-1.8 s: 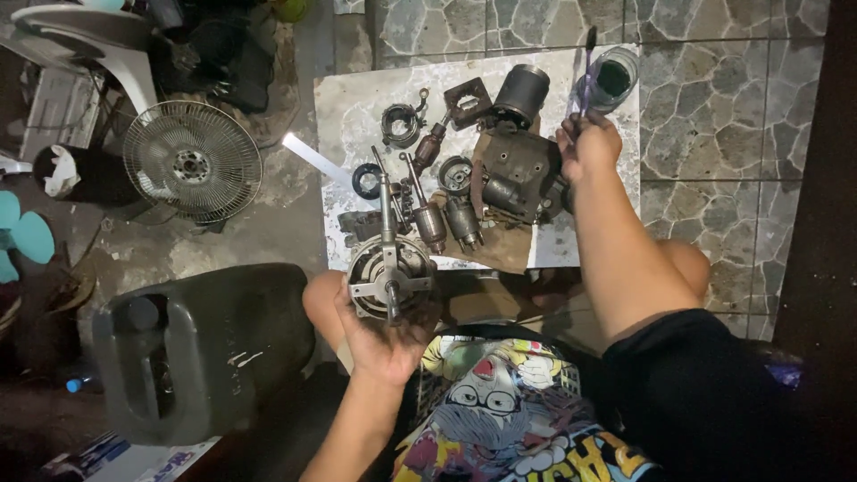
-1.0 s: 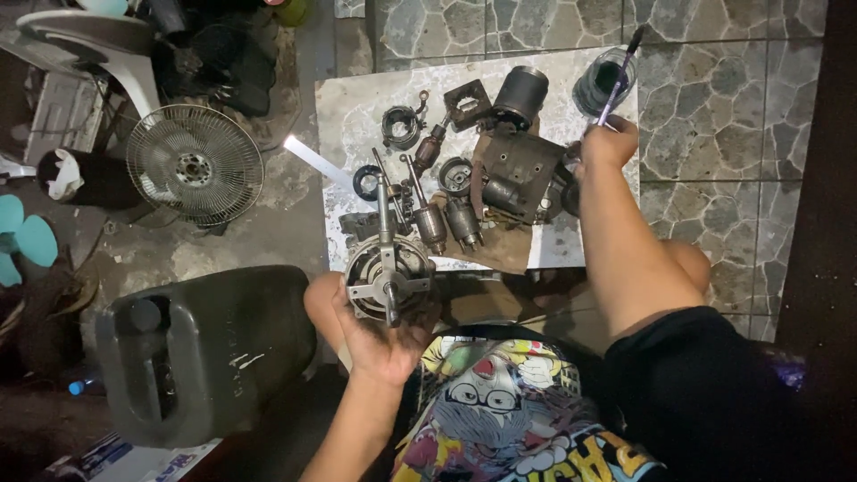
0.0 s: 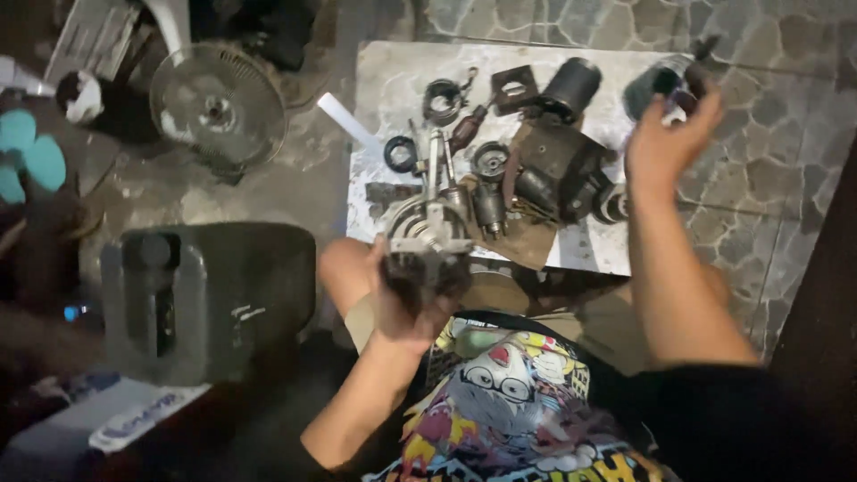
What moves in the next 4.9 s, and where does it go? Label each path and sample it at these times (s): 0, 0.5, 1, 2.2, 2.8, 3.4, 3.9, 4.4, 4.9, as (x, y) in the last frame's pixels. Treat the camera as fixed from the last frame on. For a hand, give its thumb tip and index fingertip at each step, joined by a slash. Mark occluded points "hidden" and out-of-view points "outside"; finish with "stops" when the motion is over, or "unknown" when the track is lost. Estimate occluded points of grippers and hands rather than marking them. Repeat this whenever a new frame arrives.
round metal motor housing with shaft and bracket: (428, 244) (449, 244) (456, 251) (465, 248) (464, 249) (473, 249) stops
purple toothbrush with blackened bristles: (684, 80) (642, 98) stops
left hand: (383, 234)/(433, 211) (406, 235)/(460, 223) (408, 238)/(471, 227) (415, 236)/(475, 224) (420, 236)/(475, 222) (427, 238)/(488, 231) (424, 235)/(479, 229) (425, 237)/(486, 235) (426, 236)/(485, 235)
right hand: (659, 103)/(694, 70) (508, 277)/(485, 260) (507, 279)/(505, 259) (520, 276)/(517, 261) (507, 274)/(513, 257) (502, 267)/(520, 249) (510, 269)/(496, 249) (510, 275)/(492, 251) (519, 277)/(499, 248)

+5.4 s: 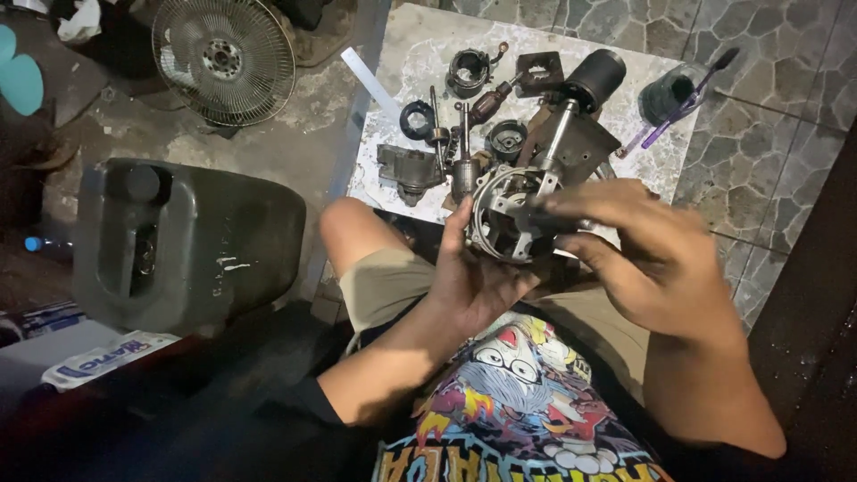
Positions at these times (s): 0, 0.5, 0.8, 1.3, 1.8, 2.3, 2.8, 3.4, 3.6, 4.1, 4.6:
round metal motor housing with shaft and bracket: (518, 213) (518, 214) (524, 215) (525, 212) (538, 244) (548, 211) (542, 228) (541, 240) (545, 245) (531, 244) (517, 238)
left hand: (468, 201)/(522, 209) (465, 200)/(527, 207) (468, 199)/(536, 202) (452, 206)/(523, 222) (478, 227)/(512, 216) (478, 235)/(498, 234) (500, 258)/(513, 220) (487, 222)/(511, 227) (469, 228)/(512, 234) (481, 205)/(523, 213) (466, 203)/(497, 199)
right hand: (566, 248)/(562, 212) (561, 247)/(557, 208) (554, 239)/(601, 224) (598, 237)/(576, 220) (597, 254)/(591, 233) (615, 226)/(618, 205) (597, 243)/(606, 218) (618, 263)/(609, 254) (616, 266)/(609, 259) (565, 257)/(581, 229) (575, 267)/(548, 235)

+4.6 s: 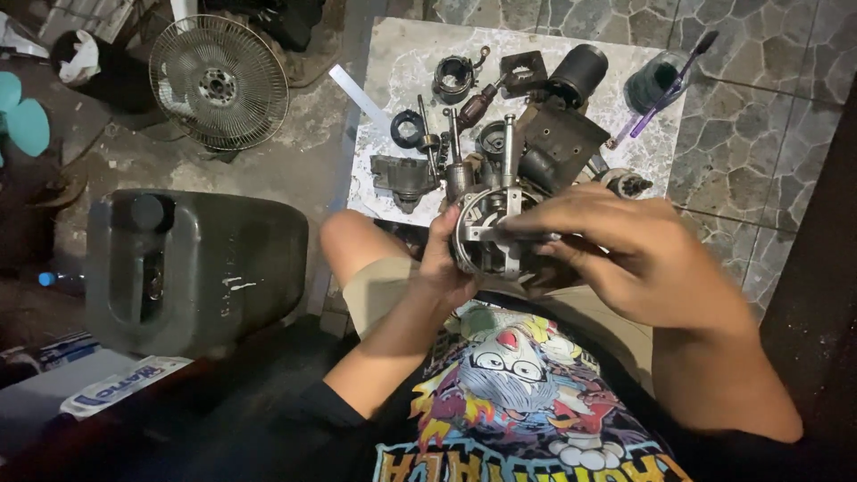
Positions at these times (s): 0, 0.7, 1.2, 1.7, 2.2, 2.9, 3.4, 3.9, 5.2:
right hand: (555, 258)/(522, 229) (558, 267)/(528, 230) (535, 276)/(538, 201) (527, 259)/(561, 235) (526, 256)/(559, 236) (529, 270)/(555, 212) (535, 247)/(588, 230) (540, 240)/(596, 228) (534, 253)/(546, 181)

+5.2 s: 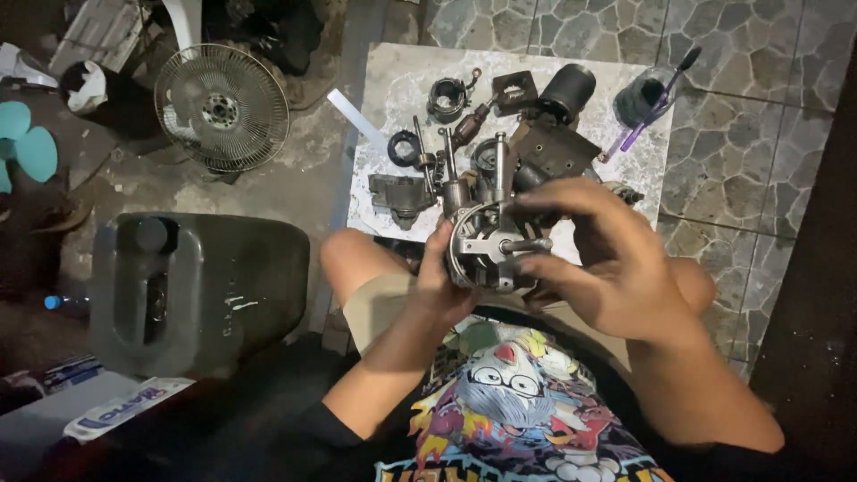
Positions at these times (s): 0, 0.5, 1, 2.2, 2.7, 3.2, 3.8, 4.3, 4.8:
round metal motor housing with shaft and bracket: (490, 246) (495, 249) (499, 245) (447, 267) (460, 266) (480, 262) (476, 251) stops
left hand: (446, 224)/(483, 209) (451, 230)/(488, 219) (451, 222)/(489, 216) (426, 231)/(465, 232) (429, 235)/(466, 229) (442, 234)/(472, 228) (428, 224)/(469, 215) stops
right hand: (522, 272)/(530, 202) (523, 285)/(533, 214) (520, 257)/(550, 222) (473, 309)/(458, 285) (490, 301)/(465, 260) (518, 296)/(490, 262) (525, 277)/(498, 251) (525, 272)/(511, 248) (516, 285)/(498, 242)

